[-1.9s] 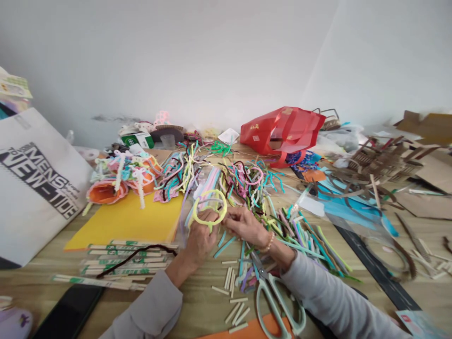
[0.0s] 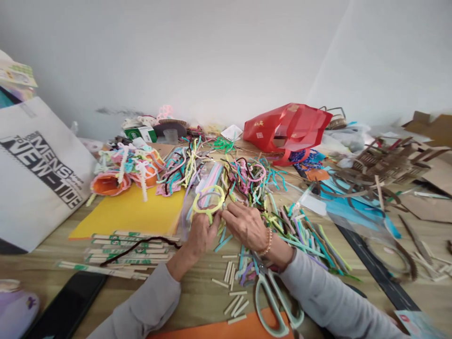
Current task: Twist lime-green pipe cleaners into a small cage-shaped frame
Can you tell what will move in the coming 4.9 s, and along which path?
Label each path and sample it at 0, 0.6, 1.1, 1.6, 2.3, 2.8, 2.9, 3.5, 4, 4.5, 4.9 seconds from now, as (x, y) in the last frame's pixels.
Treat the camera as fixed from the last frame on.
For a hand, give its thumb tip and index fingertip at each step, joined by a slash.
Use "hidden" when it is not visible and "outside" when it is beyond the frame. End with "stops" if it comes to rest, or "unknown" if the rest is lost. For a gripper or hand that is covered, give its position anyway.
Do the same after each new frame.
lime-green pipe cleaner cage frame: (210, 203) (214, 214) (213, 213) (209, 213) (216, 216) (221, 220) (221, 220) (222, 223) (222, 223) (215, 212) (211, 207)
scissors with pale green handles: (270, 289) (270, 289) (270, 289) (271, 292) (278, 262) (243, 226) (243, 226) (244, 228) (246, 230) (245, 234) (246, 264)
left hand: (223, 216)/(221, 221) (218, 203)/(217, 206) (221, 209)/(218, 208) (218, 206)/(219, 209) (223, 212)/(224, 212) (228, 218)/(228, 218) (227, 218)/(228, 219) (228, 221)/(230, 226) (230, 224)/(228, 237) (221, 211)/(221, 217) (210, 201)/(212, 203)
right hand: (225, 219)/(225, 223) (234, 206)/(233, 208) (252, 262)/(254, 257) (282, 302)/(263, 265) (265, 269)/(257, 239) (241, 232)/(240, 209) (242, 230)/(239, 210) (243, 236)/(235, 213) (251, 237)/(238, 217) (248, 241)/(238, 221) (254, 266)/(244, 263)

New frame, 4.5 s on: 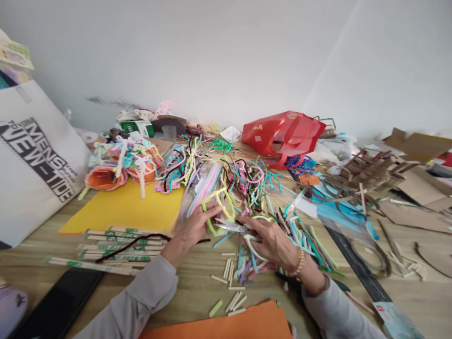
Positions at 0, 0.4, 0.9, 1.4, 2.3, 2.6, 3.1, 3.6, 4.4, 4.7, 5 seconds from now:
lime-green pipe cleaner cage frame: (218, 210) (213, 205) (218, 208) (216, 198) (232, 194) (229, 189) (224, 196) (221, 196) (226, 208) (228, 211) (227, 212)
scissors with pale green handles: (245, 233) (245, 261) stops
left hand: (224, 210)/(223, 215) (213, 200)/(215, 202) (222, 208)/(225, 206) (225, 214)/(228, 205) (217, 205)/(219, 211) (215, 201)/(211, 192) (219, 201)/(222, 200) (210, 201)/(214, 206) (222, 206)/(224, 212) (222, 209)/(223, 210) (222, 210)/(219, 216)
right hand: (247, 239)/(239, 220) (253, 262)/(243, 260) (242, 238)/(239, 235) (230, 216)/(234, 216) (240, 209)/(238, 208) (242, 207)/(239, 209) (243, 205)/(242, 210) (240, 209)/(238, 214) (240, 210)/(238, 214) (235, 212)/(238, 218) (235, 216)/(238, 210)

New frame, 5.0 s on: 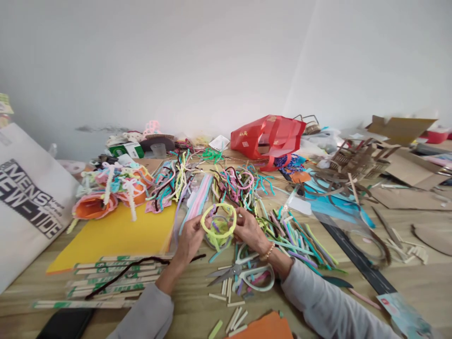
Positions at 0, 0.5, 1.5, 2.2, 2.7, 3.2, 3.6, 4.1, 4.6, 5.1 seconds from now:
lime-green pipe cleaner cage frame: (219, 224) (220, 229) (217, 230) (204, 217) (216, 215) (218, 215) (221, 213) stops
left hand: (212, 223)/(211, 229) (213, 224)/(210, 226) (212, 221)/(212, 224) (202, 216)/(203, 218) (220, 230)/(215, 217) (220, 233)/(219, 224) (210, 220)/(208, 213) (217, 226)/(215, 233) (216, 229)/(219, 232) (218, 226)/(219, 229)
right hand: (228, 227)/(230, 220) (228, 229)/(227, 227) (231, 228)/(225, 226) (222, 233)/(223, 237) (227, 221)/(231, 233) (230, 215)/(229, 224) (231, 216)/(234, 225) (233, 217)/(236, 227) (232, 217)/(232, 226) (232, 217)/(236, 226)

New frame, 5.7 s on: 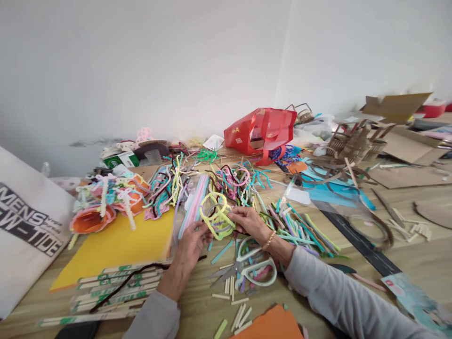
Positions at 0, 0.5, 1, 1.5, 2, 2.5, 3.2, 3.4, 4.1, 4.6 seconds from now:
right hand: (227, 215)/(230, 221) (227, 215)/(233, 216) (230, 212)/(229, 213) (228, 223)/(225, 211) (227, 221)/(227, 211) (227, 222)/(227, 212) (227, 220)/(230, 216) (228, 219)/(230, 216) (228, 218)/(231, 218) (228, 220)/(228, 208)

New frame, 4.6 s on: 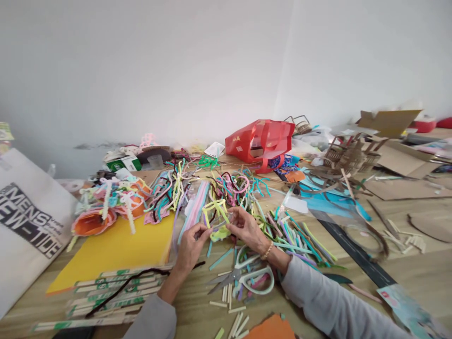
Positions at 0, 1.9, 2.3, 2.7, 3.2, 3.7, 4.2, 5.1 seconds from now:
lime-green pipe cleaner cage frame: (217, 219) (214, 217) (218, 221) (216, 213) (214, 214) (215, 216) (216, 217) (206, 227)
right hand: (227, 226)/(227, 214) (234, 219)/(231, 212) (235, 216)/(230, 208) (234, 213)/(234, 220) (226, 231)/(221, 229) (221, 238)/(219, 239) (225, 236)/(223, 238) (222, 246)/(218, 250)

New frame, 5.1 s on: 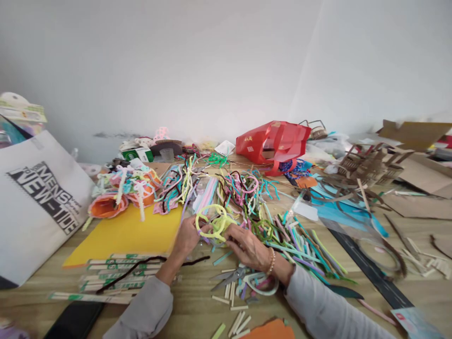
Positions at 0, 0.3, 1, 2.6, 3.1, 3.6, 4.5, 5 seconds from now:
lime-green pipe cleaner cage frame: (214, 222) (213, 221) (219, 219) (209, 226) (212, 225) (221, 217) stops
short purple pipe cleaner piece: hidden hidden (215, 226) (204, 246) (210, 240) (217, 220) (213, 220) (211, 221)
left hand: (213, 226)/(211, 223) (211, 222)/(208, 222) (211, 223)/(212, 224) (214, 221)/(216, 212) (211, 219)/(214, 219) unknown
right hand: (229, 243)/(225, 246) (232, 237)/(228, 238) (235, 225)/(236, 226) (230, 242)/(227, 243) (231, 233)/(231, 234) (236, 221)/(237, 224) (230, 228)/(231, 227) (232, 223)/(233, 224)

